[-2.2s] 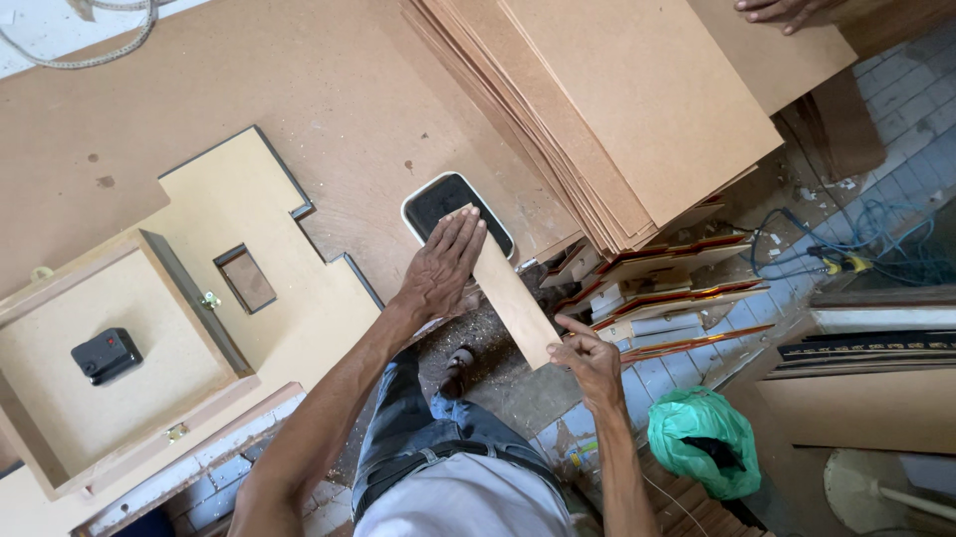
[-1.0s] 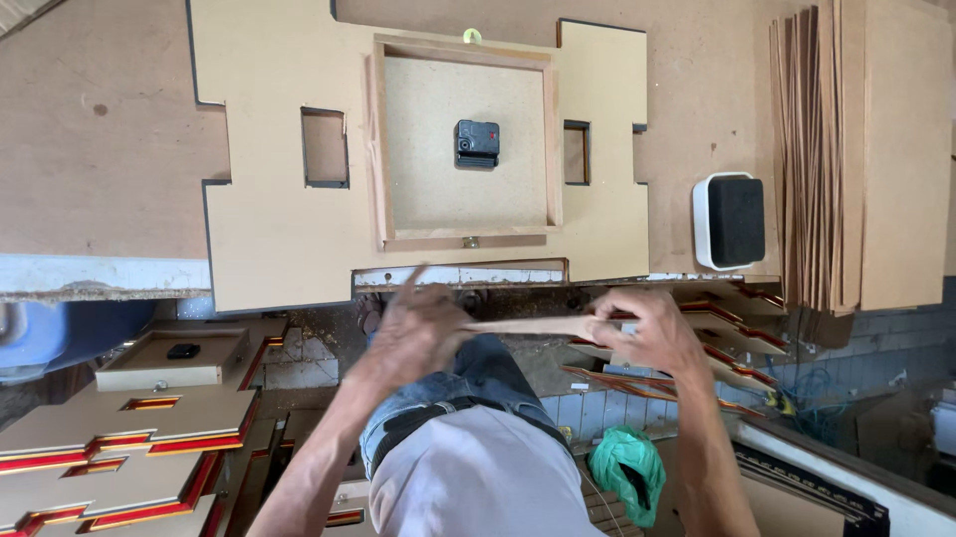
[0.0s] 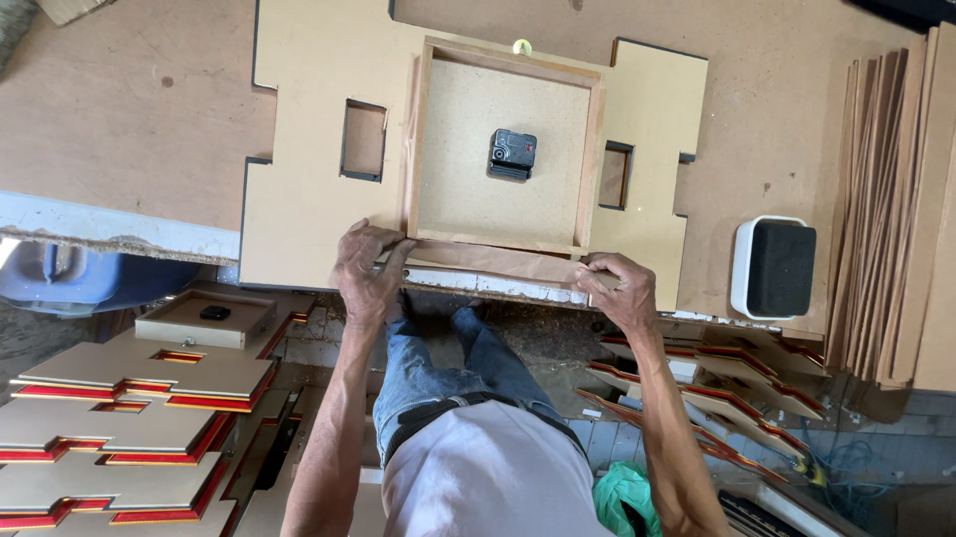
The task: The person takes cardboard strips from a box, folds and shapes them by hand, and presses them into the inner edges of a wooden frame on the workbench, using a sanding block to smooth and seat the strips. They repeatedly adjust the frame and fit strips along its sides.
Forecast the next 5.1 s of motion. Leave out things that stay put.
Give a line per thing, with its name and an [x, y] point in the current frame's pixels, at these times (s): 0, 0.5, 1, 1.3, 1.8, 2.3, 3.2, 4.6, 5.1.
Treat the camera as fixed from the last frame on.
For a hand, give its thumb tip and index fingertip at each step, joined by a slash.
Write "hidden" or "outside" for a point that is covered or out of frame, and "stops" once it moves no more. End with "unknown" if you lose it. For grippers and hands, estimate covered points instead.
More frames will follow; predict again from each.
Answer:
brown paper strip: [493, 261] [492, 268] [492, 266] [473, 261] [492, 259] [480, 263] [490, 263] [482, 261] [490, 256]
left hand: [410, 243]/[399, 236] [407, 247]/[395, 241] [409, 248]/[399, 242] [414, 243]/[403, 239] [418, 239]/[405, 221] [421, 248]/[426, 229] [438, 242]/[438, 241] [422, 253]/[429, 234] [466, 294]/[480, 265]
right hand: [581, 271]/[588, 269] [579, 268]/[588, 265] [584, 265]/[628, 231] [481, 241]/[501, 208] [561, 256]/[568, 240] [544, 254]/[552, 248] [527, 258]/[539, 250] [537, 257]/[538, 247] [495, 301]/[493, 271]

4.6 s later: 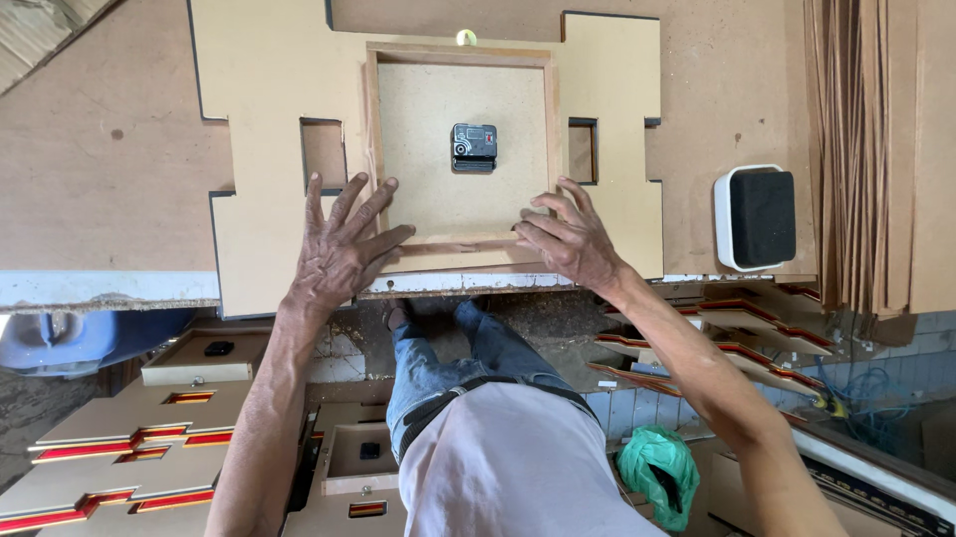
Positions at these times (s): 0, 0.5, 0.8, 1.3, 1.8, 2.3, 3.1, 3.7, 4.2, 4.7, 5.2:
brown paper strip: [463, 255] [472, 248] [474, 252] [476, 259] [452, 261] [450, 259] [449, 257] [469, 253] [488, 251] [468, 243] [462, 237]
left hand: [402, 257]/[406, 237] [454, 290]/[463, 259] [459, 299]/[460, 256] [433, 281]/[418, 256] [524, 253]/[528, 232] [544, 242]/[517, 226] [543, 219]/[531, 208] [403, 254]/[393, 236] [475, 249]/[477, 212] [452, 243]/[448, 205] [455, 232]/[448, 191]
right hand: [518, 242]/[516, 232] [483, 293]/[475, 264] [494, 304]/[484, 263] [576, 287]/[579, 259] [537, 275]/[539, 255] [573, 264]/[578, 249] [542, 248]/[550, 241] [543, 245]/[555, 234] [542, 245]/[551, 234] [581, 248]/[583, 237] [596, 215]/[617, 195]

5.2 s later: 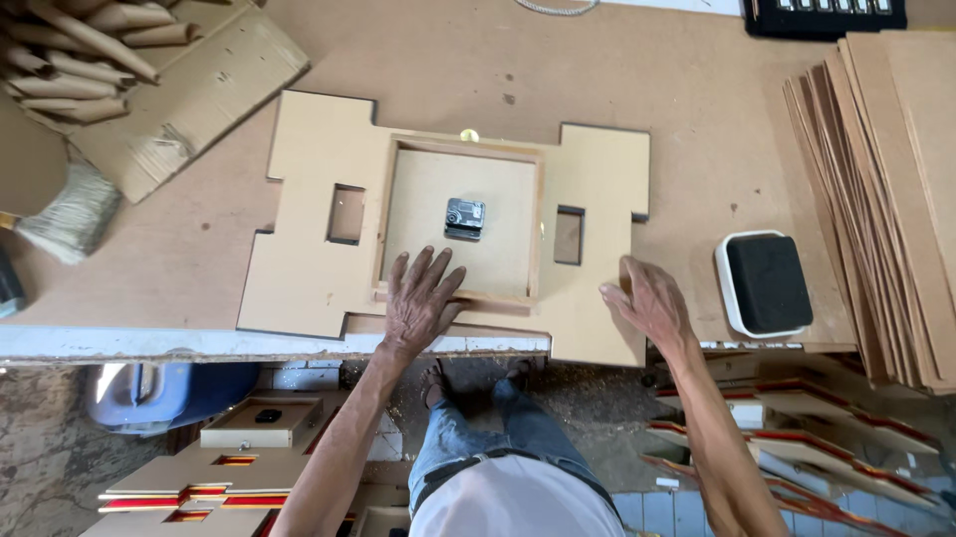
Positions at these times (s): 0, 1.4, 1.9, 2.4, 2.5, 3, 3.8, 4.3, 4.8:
wooden clock frame: [456, 224] [501, 178] [486, 184] stops
brown paper strip: [471, 306] [409, 189] [409, 189] [409, 189] [409, 189] [409, 189] [409, 189] hidden hidden
brown paper strip: hidden [91, 36] [353, 171] [582, 288] [628, 307] [697, 339] [713, 290] [753, 259] [758, 260]
left hand: [467, 302]/[460, 266] [196, 101]/[158, 89] [329, 107]/[305, 98] [579, 326]/[570, 306] [629, 344]/[620, 335] [722, 352]/[713, 342] [745, 308]/[728, 279] [768, 257]/[755, 208] [766, 257]/[760, 205]
right hand: [600, 285]/[622, 267] [519, 351]/[519, 330] [518, 379]/[520, 363] [598, 354]/[608, 328] [645, 367]/[655, 343] [741, 389]/[727, 374] [727, 339]/[723, 326] [743, 319]/[755, 313] [733, 323]/[754, 299]

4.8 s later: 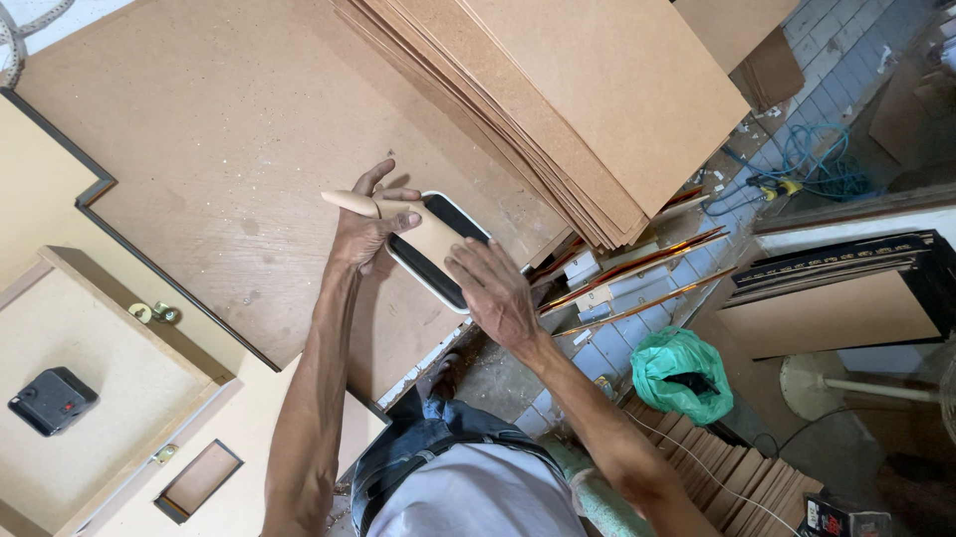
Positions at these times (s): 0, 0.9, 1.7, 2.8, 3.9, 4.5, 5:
brown paper strip: [418, 228] [431, 239] [429, 235] [423, 229] [495, 289] [513, 311] [516, 319]
left hand: [425, 217]/[396, 155] [309, 154]/[280, 125] [493, 309]/[485, 249] [494, 308]/[468, 228] [482, 297]/[485, 253] [472, 303]/[479, 248] [475, 302]/[476, 246]
right hand: [458, 283]/[456, 251] [440, 320]/[449, 259] [497, 269]/[492, 254] [469, 268]/[479, 265] [534, 335]/[539, 339] [552, 354]/[553, 359] [557, 367]/[557, 371]

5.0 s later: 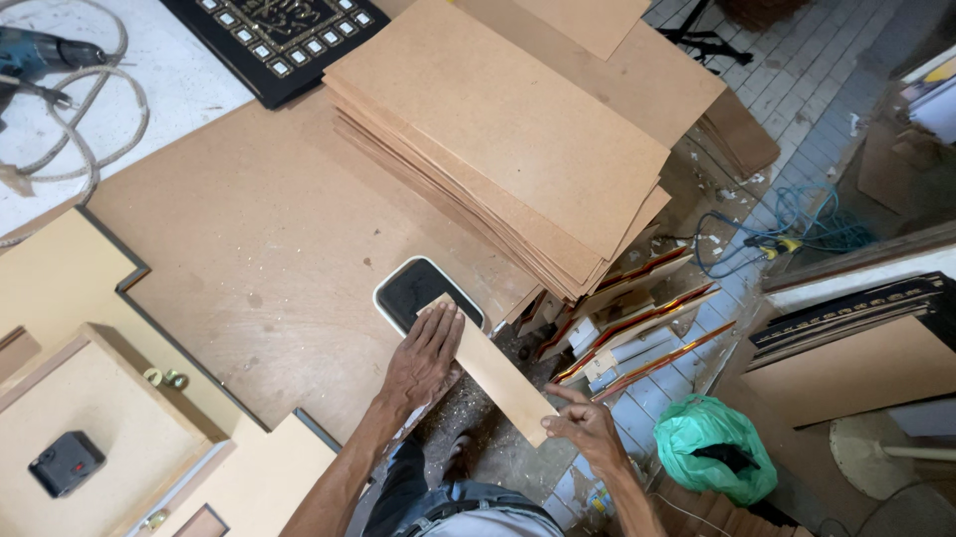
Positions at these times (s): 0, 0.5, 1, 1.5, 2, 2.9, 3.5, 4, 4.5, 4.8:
brown paper strip: [493, 373] [493, 365] [497, 360] [384, 498] [214, 510] [198, 490] [192, 500] [188, 500] [197, 477] [151, 513]
left hand: [462, 365]/[457, 310] [447, 341]/[451, 292] [489, 364]/[473, 304] [374, 522]/[376, 481] outside outside outside outside outside outside
right hand: [546, 425]/[549, 431] [543, 415]/[551, 425] [537, 378]/[540, 380] [411, 507]/[418, 494] [297, 427]/[299, 421] [273, 413]/[281, 403] [264, 418]/[272, 403] [260, 421]/[250, 373] outside [178, 476]/[160, 451]

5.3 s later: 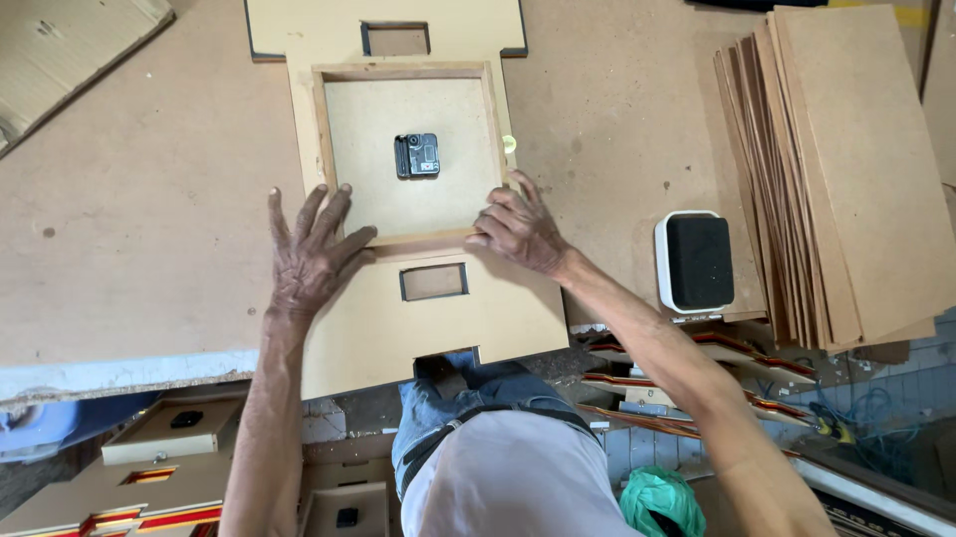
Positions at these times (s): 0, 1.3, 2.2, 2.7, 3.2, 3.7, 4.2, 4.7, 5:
brown paper strip: [426, 246] [426, 244] [431, 247] [442, 243] [410, 248] stops
left hand: [376, 256]/[373, 233] [432, 292]/[428, 257] [452, 291]/[445, 258] [413, 258]/[395, 213] [489, 240]/[474, 224] [503, 243]/[482, 235] [499, 232]/[480, 228] [465, 195]/[464, 198] [446, 215]/[427, 194]
right hand: [458, 236]/[475, 224] [445, 303]/[438, 253] [510, 283]/[509, 252] [511, 280]/[510, 256] [509, 277]/[508, 254] [501, 268]/[501, 248] [510, 254]/[512, 230] [490, 259]/[497, 224] [475, 253]/[500, 216]

